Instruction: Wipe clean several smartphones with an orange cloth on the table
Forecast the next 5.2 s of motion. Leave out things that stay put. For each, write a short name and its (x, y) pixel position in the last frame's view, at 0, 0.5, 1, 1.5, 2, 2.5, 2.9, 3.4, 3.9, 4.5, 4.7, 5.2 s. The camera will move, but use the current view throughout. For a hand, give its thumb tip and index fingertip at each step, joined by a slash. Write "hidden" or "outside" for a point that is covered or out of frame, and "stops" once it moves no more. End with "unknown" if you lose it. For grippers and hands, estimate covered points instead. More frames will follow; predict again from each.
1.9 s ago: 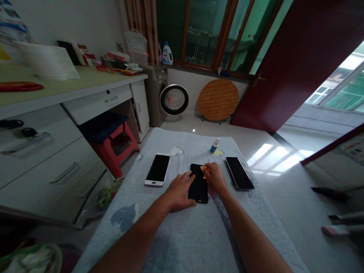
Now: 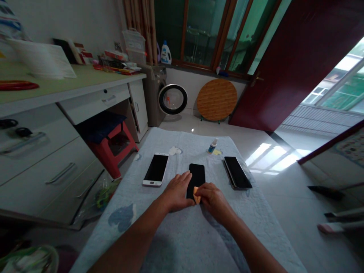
orange cloth: (197, 195) (205, 175) (205, 176) (209, 205) (206, 177) (196, 161) (189, 161) (201, 162) (190, 162) (206, 177) (209, 193) (205, 189)
right hand: (204, 197)/(194, 198) (207, 173)/(205, 174) (206, 171)/(206, 178) (209, 194)/(209, 202) (207, 174)/(206, 179) (199, 161)/(197, 164) (192, 160)/(191, 163) (203, 162)/(202, 165) (193, 162)/(191, 164) (206, 176)/(206, 181) (208, 186)/(208, 193) (210, 192)/(203, 189)

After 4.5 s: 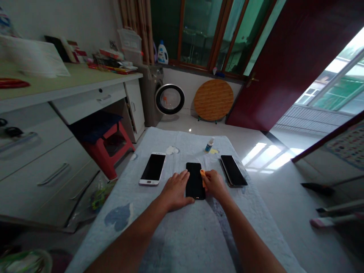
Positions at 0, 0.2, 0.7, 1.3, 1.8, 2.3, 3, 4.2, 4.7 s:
orange cloth: (203, 175) (205, 191) (202, 186) (192, 163) (190, 160) (194, 163) (192, 161) (186, 162) (185, 167)
left hand: (193, 201)/(190, 174) (193, 201)/(191, 174) (193, 201)/(190, 174) (192, 201)/(190, 174) (192, 200)/(191, 173) (193, 200)/(191, 172) (192, 199)/(190, 175) (194, 197)/(193, 183) (194, 196)/(194, 182)
right hand: (203, 175)/(203, 179) (205, 184)/(204, 191) (207, 189)/(199, 187) (196, 162)/(192, 163) (191, 160)/(192, 162) (199, 164)/(193, 159) (196, 161)/(192, 161) (186, 164)/(183, 165) (185, 169)/(182, 170)

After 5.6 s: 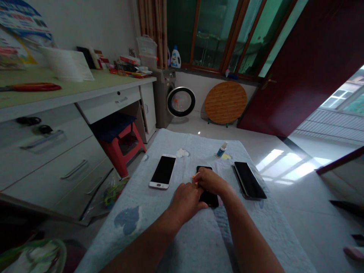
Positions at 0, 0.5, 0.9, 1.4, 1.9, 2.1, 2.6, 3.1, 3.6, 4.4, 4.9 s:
orange cloth: (195, 179) (196, 166) (194, 179) (195, 173) (201, 163) (209, 164) (205, 164) (196, 171) (210, 168) (216, 184) (206, 162)
right hand: (198, 182)/(194, 187) (196, 167)/(194, 168) (194, 177)/(192, 181) (196, 173)/(193, 177) (205, 163)/(202, 165) (213, 165)/(210, 168) (209, 165)/(206, 168) (198, 172)/(194, 172) (213, 171)/(208, 166) (217, 187)/(213, 182) (210, 164)/(205, 162)

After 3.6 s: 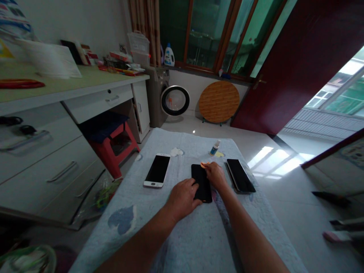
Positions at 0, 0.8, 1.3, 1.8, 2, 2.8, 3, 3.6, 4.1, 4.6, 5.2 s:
orange cloth: (204, 165) (209, 180) (200, 160) (190, 166) (193, 167) (198, 183) (201, 178) (195, 177) (204, 177) (207, 171) (214, 203)
left hand: (201, 202)/(199, 189) (200, 202)/(199, 189) (199, 201)/(200, 189) (199, 202)/(198, 184) (199, 200)/(193, 169) (200, 201)/(192, 165) (200, 202)/(193, 166) (199, 202)/(192, 166) (200, 202)/(198, 174) (201, 200)/(199, 178) (201, 201)/(198, 178)
right hand: (207, 168)/(202, 164) (211, 184)/(207, 179) (204, 162)/(199, 160) (193, 168)/(187, 170) (191, 174)/(187, 176) (205, 186)/(195, 188) (204, 179)/(198, 182) (196, 180)/(190, 181) (209, 179)/(201, 178) (210, 175)/(205, 170) (215, 201)/(209, 193)

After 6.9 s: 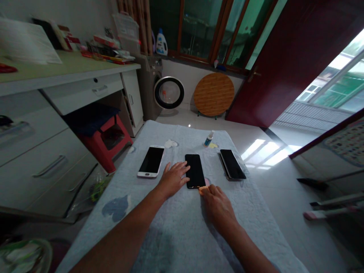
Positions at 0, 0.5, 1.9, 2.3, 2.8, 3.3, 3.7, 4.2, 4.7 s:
orange cloth: (202, 189) (193, 188) (200, 157) (206, 183) (201, 161) (196, 153) (186, 153) (186, 157) (186, 176)
right hand: (206, 195)/(200, 194) (194, 195)/(191, 197) (203, 158)/(200, 160) (209, 182)/(204, 182) (204, 165)/(202, 165) (200, 152)/(198, 155) (189, 152)/(187, 153) (185, 163)/(183, 165) (187, 185)/(186, 188)

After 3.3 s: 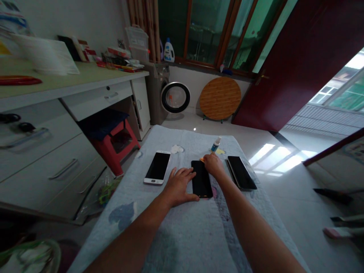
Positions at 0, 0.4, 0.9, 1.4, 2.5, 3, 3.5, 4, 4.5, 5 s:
orange cloth: (202, 159) (192, 159) (192, 164) (192, 184) (202, 157) (209, 173) (212, 185) (198, 164) (191, 168) (194, 188)
left hand: (199, 201)/(197, 174) (198, 200)/(197, 174) (197, 198)/(190, 163) (196, 196)/(190, 164) (201, 197)/(200, 179) (201, 196)/(199, 179) (196, 195)/(196, 178) (195, 195)/(196, 178) (194, 195)/(192, 163) (195, 195)/(197, 176)
right hand: (206, 158)/(204, 161) (195, 158)/(193, 159) (191, 170)/(189, 172) (193, 194)/(192, 197) (205, 158)/(201, 158) (211, 173)/(208, 174) (214, 189)/(208, 182) (203, 163)/(200, 163) (194, 167)/(191, 170) (201, 189)/(194, 192)

